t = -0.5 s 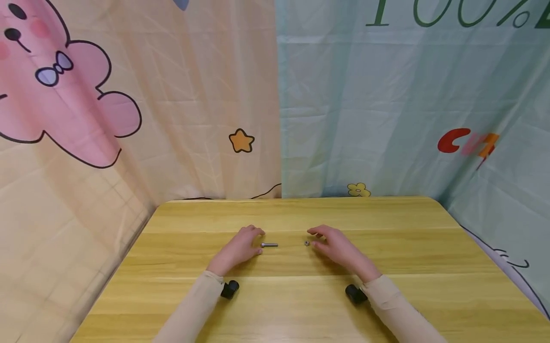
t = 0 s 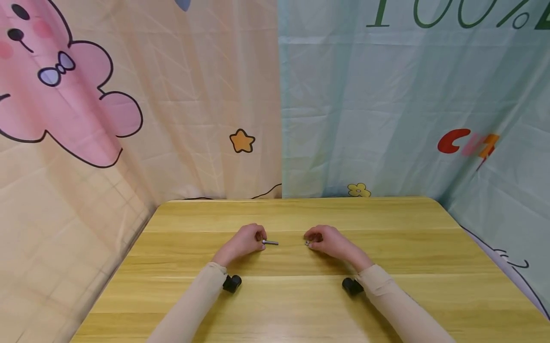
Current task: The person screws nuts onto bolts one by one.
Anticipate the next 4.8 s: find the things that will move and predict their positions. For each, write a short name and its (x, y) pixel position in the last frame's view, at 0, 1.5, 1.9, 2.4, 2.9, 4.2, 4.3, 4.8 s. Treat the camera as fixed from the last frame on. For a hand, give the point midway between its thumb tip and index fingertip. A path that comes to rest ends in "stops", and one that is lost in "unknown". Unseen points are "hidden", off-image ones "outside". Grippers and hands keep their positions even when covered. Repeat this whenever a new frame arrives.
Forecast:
silver metal bolt: (270, 242) (270, 244) (270, 243) (271, 239) (271, 235) (275, 228) stops
small metal hex nut: (307, 243) (307, 242) (307, 242) (307, 242) (307, 240) (307, 234) (307, 232) (308, 224)
left hand: (263, 245) (263, 246) (263, 246) (264, 243) (264, 240) (267, 231) stops
right hand: (305, 243) (304, 245) (304, 245) (304, 244) (305, 243) (305, 237) (304, 235) (305, 226)

